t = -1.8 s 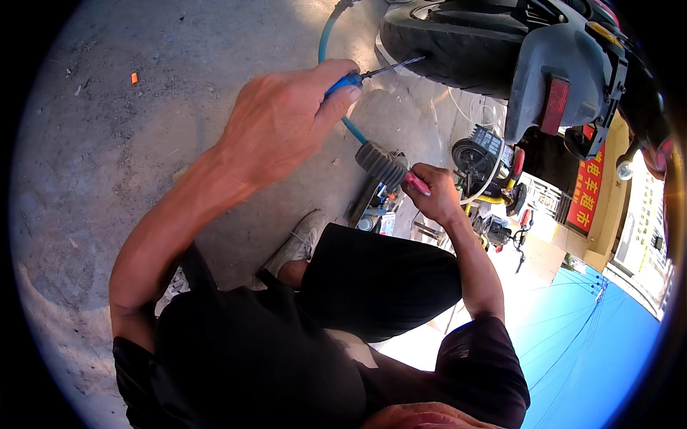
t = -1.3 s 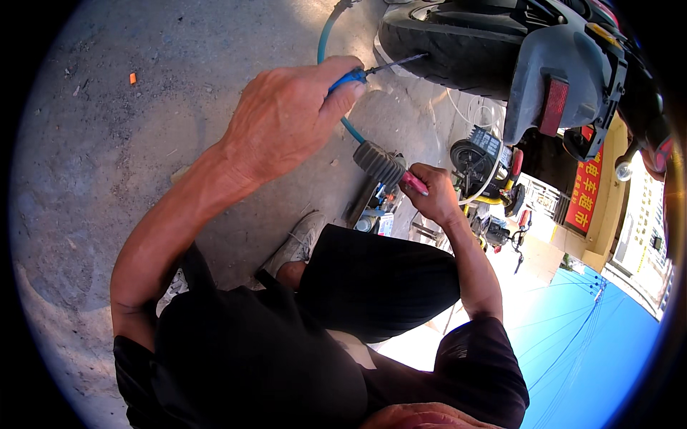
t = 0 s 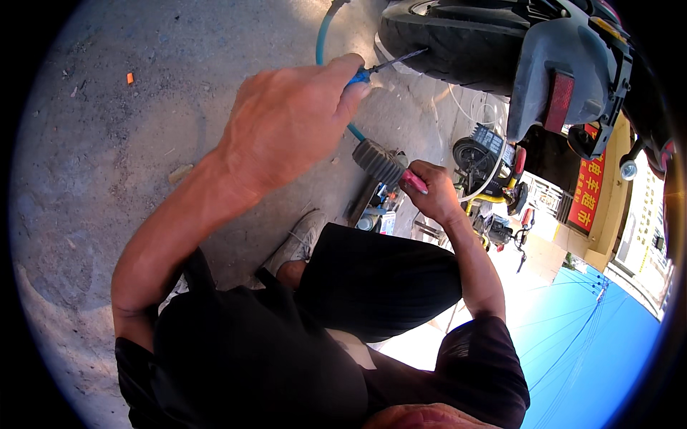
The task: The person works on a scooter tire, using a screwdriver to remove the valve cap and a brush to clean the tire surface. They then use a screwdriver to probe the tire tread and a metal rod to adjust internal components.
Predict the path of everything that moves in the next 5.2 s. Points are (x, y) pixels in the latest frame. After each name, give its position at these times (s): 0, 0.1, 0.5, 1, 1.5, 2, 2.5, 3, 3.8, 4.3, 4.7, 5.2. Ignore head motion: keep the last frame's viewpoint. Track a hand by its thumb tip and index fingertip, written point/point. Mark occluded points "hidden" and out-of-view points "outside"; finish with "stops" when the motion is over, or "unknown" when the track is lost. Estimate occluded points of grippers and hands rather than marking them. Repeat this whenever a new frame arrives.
blue-handled tire probe (screwdriver): (361, 76) (369, 76) (401, 55) (393, 59) (447, 69) (453, 58) (441, 56) (416, 63) (421, 59) (391, 54) (371, 71) (361, 84)
pink tire inflator gauge with teal hose: (382, 164) (378, 169) (312, 164) stops
left hand: (362, 94)/(354, 64) (357, 93)/(357, 62) (348, 75)/(375, 46) (357, 86)/(368, 59) (423, 78)/(415, 93) (371, 89)/(412, 55) (417, 76)/(408, 73) (377, 83)/(400, 51) (404, 90)/(406, 64) (385, 80)/(392, 49) (382, 85)/(377, 74) (386, 73)/(379, 83)
right hand: (398, 179)/(409, 179) (391, 187)/(399, 177) (459, 113)/(473, 72) (455, 65)/(470, 50) (460, 93)/(473, 71) (477, 74)/(481, 58) (454, 84)/(452, 58) (446, 81)/(442, 59) (444, 67)/(440, 62) (437, 67)/(447, 58) (449, 78)/(456, 63) (449, 78)/(448, 58)

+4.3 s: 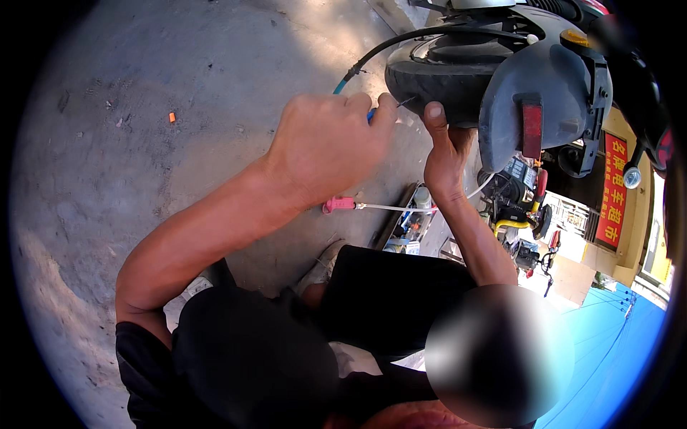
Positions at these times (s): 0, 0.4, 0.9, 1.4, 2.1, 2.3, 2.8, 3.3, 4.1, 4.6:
blue-handled tire probe (screwdriver): (372, 115) (366, 124) (357, 138) (346, 126) (379, 96) (371, 94) (343, 102) stops
black scooter wheel with tire: (440, 84) (439, 85) (437, 84) (434, 81) (439, 81) (435, 85) (430, 95) (442, 100) (439, 102) (436, 80)
left hand: (380, 130)/(384, 101) (380, 132)/(378, 121) (381, 123)/(380, 128) (372, 109)/(373, 120) (371, 118)/(373, 100) (358, 112)/(360, 85) (495, 48)/(493, 32) (483, 56)/(449, 46) (459, 52)/(449, 33) (333, 81)/(327, 53)
right hand: (431, 107)/(445, 94) (444, 116)/(454, 98) (443, 116)/(445, 95) (441, 113)/(442, 105) (426, 115)/(444, 93) (403, 116)/(428, 87) (412, 113)/(419, 87) (422, 113)/(420, 93) (410, 111)/(413, 90) (438, 117)/(451, 97)

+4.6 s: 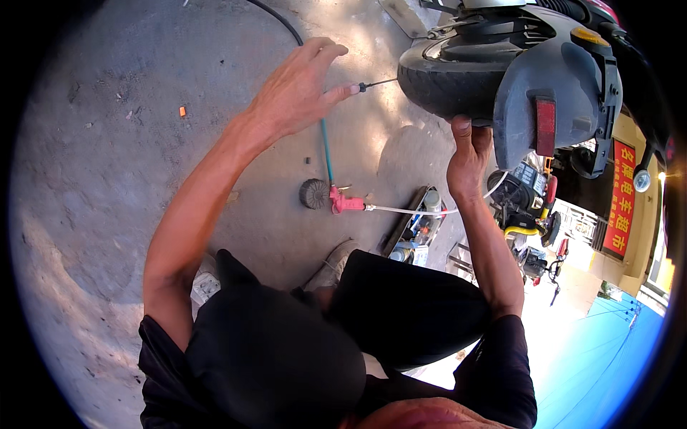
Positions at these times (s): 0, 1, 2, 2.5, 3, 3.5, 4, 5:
blue-handled tire probe (screwdriver): (362, 87) (363, 102) (403, 112) (403, 112) (412, 117) hidden hidden (321, 110)
black scooter wheel with tire: (451, 80) (474, 93) (462, 85) (461, 77) (470, 85) (466, 86) (461, 84) (465, 79)
left hand: (350, 77)/(344, 49) (381, 118)/(379, 99) (366, 143)/(357, 77) (377, 130)/(369, 76) (418, 157)/(424, 88) (419, 114)/(405, 104) (414, 116)/(403, 106) (330, 110)/(321, 125)
right hand: (453, 117)/(466, 98) (494, 151)/(502, 115) (450, 123)/(464, 102) (493, 124)/(510, 102) (444, 122)/(460, 99) (433, 112)/(451, 90) (435, 100)/(452, 84) (499, 100)/(518, 96)

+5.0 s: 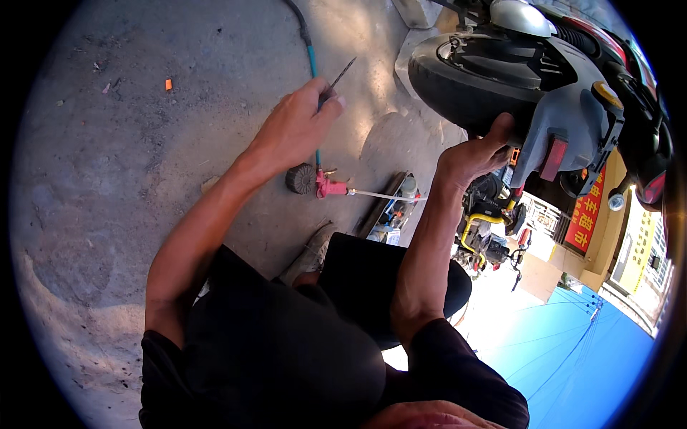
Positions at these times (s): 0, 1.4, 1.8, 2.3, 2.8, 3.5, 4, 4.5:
blue-handled tire probe (screwdriver): (325, 94) (401, 114) (392, 142) (403, 167) (397, 152) (406, 153) (411, 154) (415, 155)
left hand: (339, 98)/(324, 110) (404, 121)/(415, 97) (403, 141)/(420, 96) (417, 165)/(437, 114) (402, 158)/(406, 140) (411, 162)/(419, 141) (417, 165)/(422, 143) (421, 168)/(427, 145)
right hand: (508, 117)/(519, 110) (513, 140)/(523, 125) (507, 147)/(518, 137) (510, 149)/(515, 129) (517, 153)/(518, 131) (517, 149)/(521, 129) (511, 142)/(520, 122) (516, 144)/(528, 125)

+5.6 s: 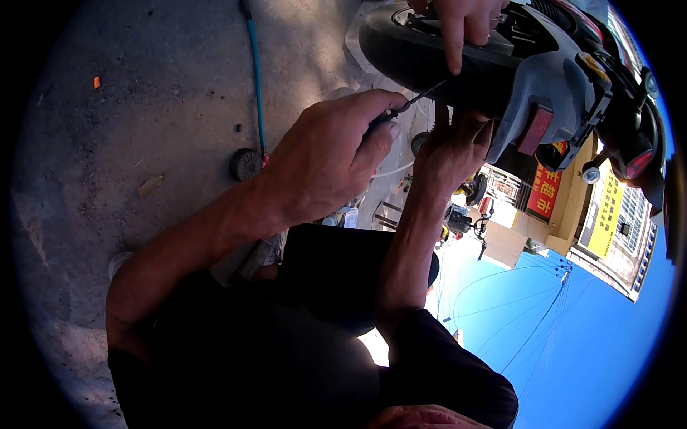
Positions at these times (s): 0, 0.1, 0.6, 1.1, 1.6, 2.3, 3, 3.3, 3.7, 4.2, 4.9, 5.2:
blue-handled tire probe (screwdriver): (385, 116) (385, 115) (389, 100) (391, 101) (394, 98) (418, 76) (372, 67) (352, 64) (366, 69) (349, 77) (319, 90) (324, 90)
black scooter wheel with tire: (435, 60) (431, 60) (438, 59) (438, 59) (439, 58) (437, 56) (428, 56) (430, 57) (432, 62) (421, 71) (425, 55) (426, 54)
left hand: (390, 132)/(396, 103) (391, 132)/(396, 102) (391, 116)/(394, 88) (392, 117)/(393, 91) (390, 113)/(392, 88) (369, 97)/(382, 74) (376, 85)/(372, 72) (369, 75)/(364, 69) (365, 76)/(359, 71) (380, 79)/(372, 58) (348, 92)/(331, 94) (350, 93)/(331, 101)
right hand: (463, 107)/(480, 96) (464, 108)/(477, 95) (476, 110)/(479, 91) (478, 108)/(477, 87) (476, 108)/(477, 89) (448, 103)/(471, 93) (423, 100)/(447, 90) (411, 94)/(435, 81) (409, 99)/(444, 85) (391, 109)/(425, 92) (418, 90)/(450, 77) (418, 90)/(450, 75)

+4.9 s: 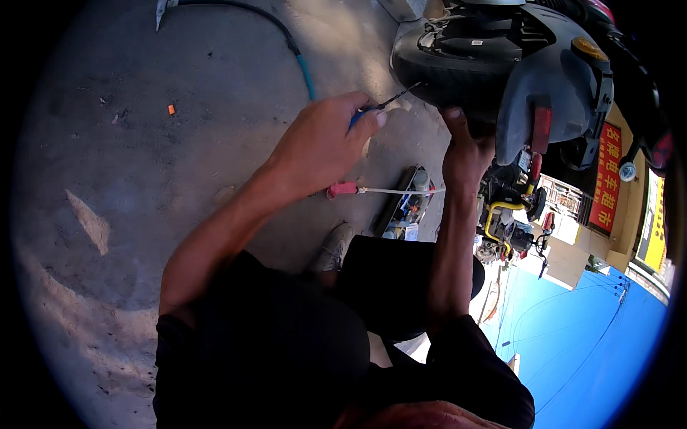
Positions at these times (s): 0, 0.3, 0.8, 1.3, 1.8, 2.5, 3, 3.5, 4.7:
blue-handled tire probe (screwdriver): (362, 114) (366, 113) (368, 113) (381, 102) (382, 100) (380, 104) (375, 80) (365, 54) (413, 85)
left hand: (382, 114)/(371, 117) (384, 115)/(372, 122) (388, 114)/(379, 119) (387, 112)/(375, 105) (400, 104)/(389, 104) (405, 89)/(400, 105) (383, 85)/(375, 76) (427, 166)/(456, 118) (398, 103)/(388, 90)
right hand: (448, 105)/(478, 89) (448, 105)/(478, 87) (444, 106)/(473, 87) (445, 105)/(474, 86) (447, 104)/(476, 87) (425, 104)/(455, 85) (406, 94)/(436, 76) (400, 91)/(425, 71) (448, 104)/(472, 88)

